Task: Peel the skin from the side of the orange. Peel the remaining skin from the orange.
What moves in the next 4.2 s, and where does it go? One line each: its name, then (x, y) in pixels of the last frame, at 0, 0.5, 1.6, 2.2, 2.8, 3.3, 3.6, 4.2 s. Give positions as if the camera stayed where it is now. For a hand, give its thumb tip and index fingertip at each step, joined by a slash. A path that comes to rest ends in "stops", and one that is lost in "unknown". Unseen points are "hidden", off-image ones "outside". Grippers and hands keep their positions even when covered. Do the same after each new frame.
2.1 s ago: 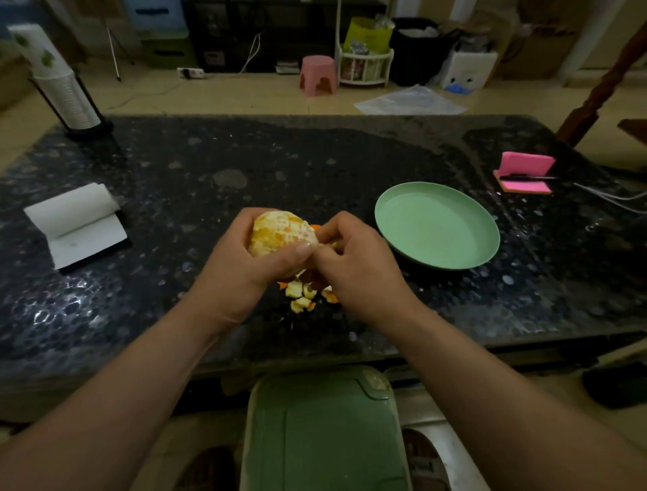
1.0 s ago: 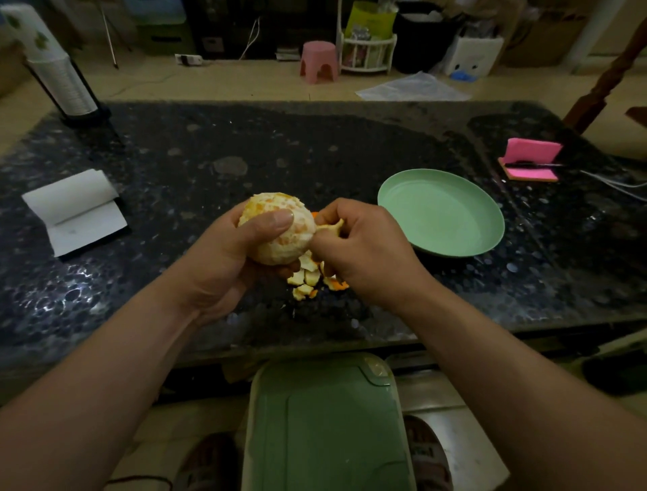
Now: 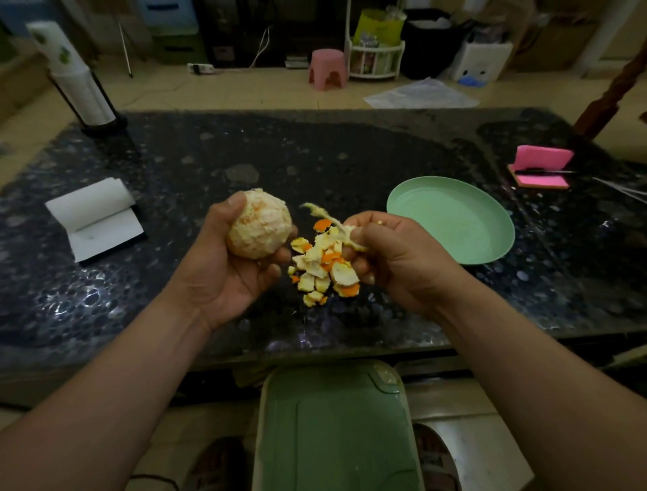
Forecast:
peeled orange: (259, 224) (279, 233) (357, 239) (360, 234) (367, 233) (352, 230) (331, 226) (321, 211)
strip of pale orange pith: (335, 224) (334, 244) hidden hidden hidden hidden hidden hidden
left hand: (248, 199)/(289, 214) (267, 206)/(295, 214) (331, 213)/(344, 206) (331, 238)/(332, 231) (321, 250)/(315, 250) (319, 203)/(326, 216) (344, 257)/(332, 205) (302, 187)/(342, 202)
right hand: (350, 240)/(343, 239) (354, 245)/(334, 222) (371, 217)/(349, 226) (358, 232)/(364, 212) (364, 236)/(373, 206) (337, 261)/(361, 191) (331, 263)/(352, 184) (364, 218)/(354, 210)

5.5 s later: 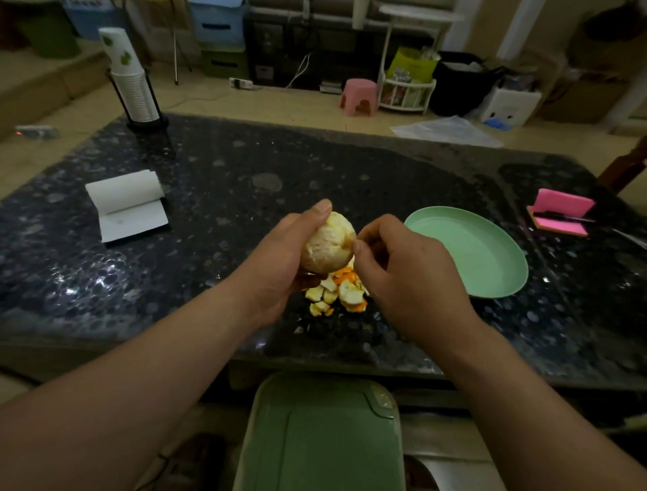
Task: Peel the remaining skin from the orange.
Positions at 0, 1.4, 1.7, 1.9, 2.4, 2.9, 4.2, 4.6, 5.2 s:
peeled orange: (326, 243) (315, 240) (296, 228) (306, 236) (315, 248) (319, 255) stops
left hand: (329, 202)/(336, 223) (312, 207)/(344, 236) (285, 192)/(327, 221) (301, 200)/(328, 229) (310, 218)/(330, 233) (326, 219)/(331, 239) (332, 220)/(334, 244) (326, 220)/(331, 246) (327, 234)/(329, 245)
right hand: (356, 245)/(361, 248) (360, 235)/(348, 247) (375, 238)/(364, 248) (362, 262)/(353, 254) (363, 246)/(359, 239) (349, 252)/(349, 254) (355, 260)/(353, 262) (352, 261)/(347, 259) (357, 257)/(355, 263)

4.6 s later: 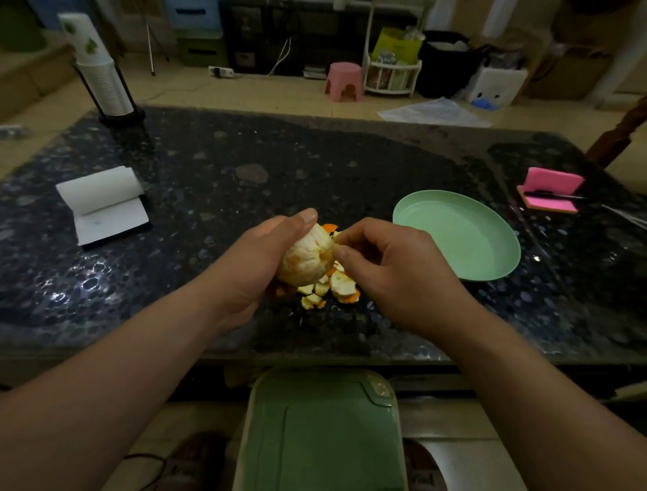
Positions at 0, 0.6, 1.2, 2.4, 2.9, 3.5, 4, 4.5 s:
left hand: (311, 210)/(319, 237) (313, 224)/(317, 236) (289, 231)/(315, 232) (306, 226)/(315, 231) (293, 227)/(317, 235) (308, 211)/(320, 236) (323, 221)/(316, 239) (317, 222)/(311, 238)
right hand: (341, 252)/(336, 250) (346, 247)/(345, 253) (351, 239)/(351, 246) (345, 251)/(348, 259) (351, 244)/(346, 245) (329, 249)/(332, 246) (337, 255)/(339, 262) (326, 257)/(332, 260)

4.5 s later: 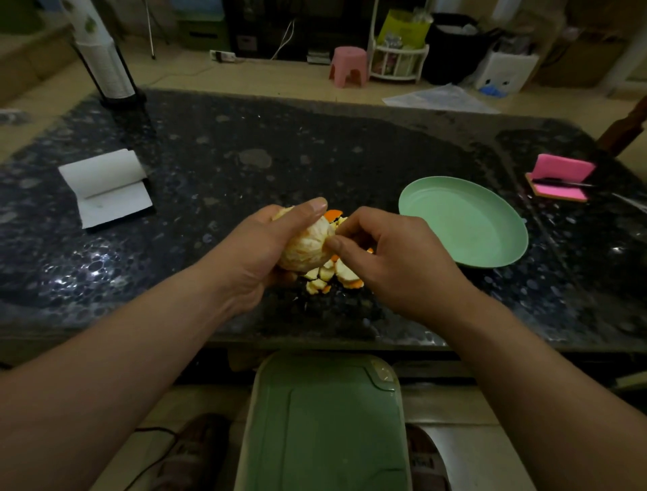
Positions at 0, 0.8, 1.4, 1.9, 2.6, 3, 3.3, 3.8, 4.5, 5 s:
peeled orange: (303, 240) (309, 245) (301, 241) (303, 245) (300, 235) (297, 232) (278, 223) (261, 201) (268, 199) (282, 199)
pile of orange peel pieces: (335, 262) (335, 262) (335, 262) (335, 262) (335, 262) (335, 262) (335, 262) (330, 226) (349, 225) (340, 221)
left hand: (324, 204)/(317, 222) (325, 207)/(321, 227) (315, 204)/(321, 223) (316, 220)/(323, 228) (300, 209)/(313, 217) (299, 205)/(306, 206) (279, 191)/(291, 200) (255, 169)/(274, 179) (263, 167)/(277, 173) (276, 161)/(293, 174)
right hand: (333, 240)/(338, 243) (348, 237)/(352, 244) (335, 236)/(342, 239) (343, 227)/(350, 240) (352, 230)/(360, 243) (367, 203)/(358, 213) (329, 265)/(339, 219) (290, 244)/(295, 217) (347, 251)/(355, 214) (332, 181)/(324, 188)

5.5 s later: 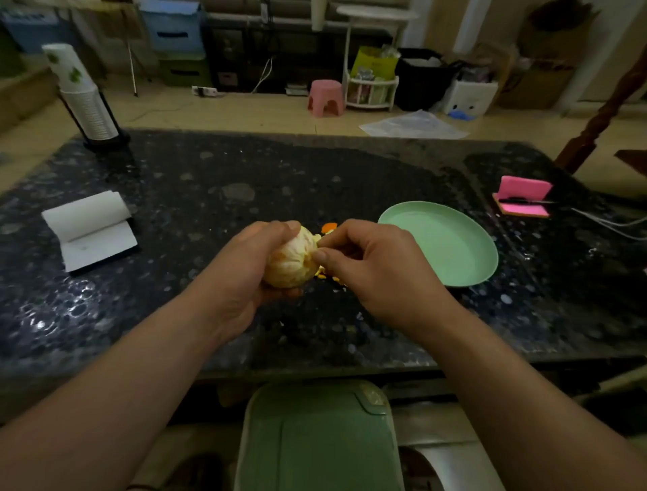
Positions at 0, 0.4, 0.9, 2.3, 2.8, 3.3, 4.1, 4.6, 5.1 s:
peeled orange: (290, 256) (289, 260) (282, 259) (263, 263) (274, 265) (279, 267) (282, 268) (268, 259) (273, 257)
left hand: (293, 224)/(301, 231) (293, 230)/(300, 238) (284, 228)/(295, 236) (266, 234)/(276, 243) (277, 236)/(283, 246) (289, 238)/(290, 250) (285, 241)/(295, 249) (267, 232)/(279, 239) (273, 230)/(283, 233)
right hand: (316, 255)/(319, 255) (316, 254)/(320, 261) (320, 255)/(313, 251) (340, 246)/(342, 251) (344, 242)/(343, 252) (306, 267)/(308, 261) (319, 258)/(322, 264) (343, 249)/(340, 248) (322, 246)/(321, 248)

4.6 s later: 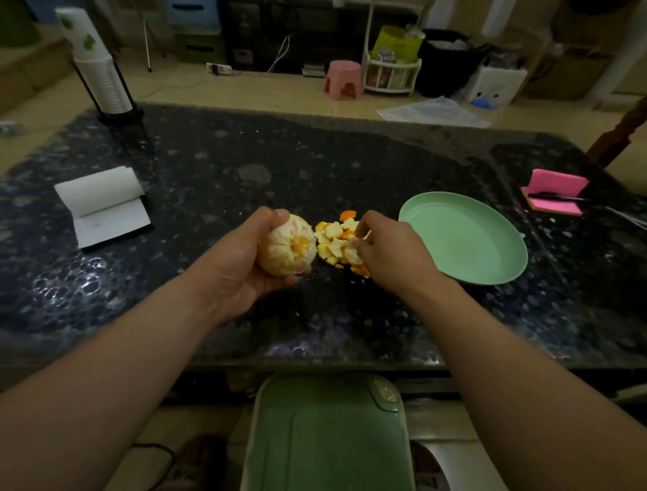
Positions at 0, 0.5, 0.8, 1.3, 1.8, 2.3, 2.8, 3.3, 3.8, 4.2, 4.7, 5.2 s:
peeled orange: (286, 245) (292, 244) (292, 240) (296, 247) (297, 249) (290, 235) (291, 239) (292, 242) (305, 265) (315, 237) (318, 234) (321, 230)
left hand: (287, 216)/(298, 225) (294, 215)/(303, 218) (289, 213)/(309, 220) (295, 221)/(312, 227) (297, 223)/(308, 226) (283, 208)/(304, 212) (288, 212)/(302, 216) (286, 214)/(308, 220) (306, 238)/(322, 245) (310, 196)/(326, 215) (310, 207)/(326, 214) (318, 202)/(328, 211)
right hand: (363, 238)/(359, 237) (344, 234)/(342, 237) (322, 246)/(327, 239) (327, 236)/(334, 249) (323, 239)/(332, 249) (316, 240)/(327, 241) (320, 248)/(327, 257) (321, 251)/(323, 251) (337, 269)/(339, 278) (346, 237)/(347, 237) (353, 242)/(352, 232) (353, 238)/(354, 243)

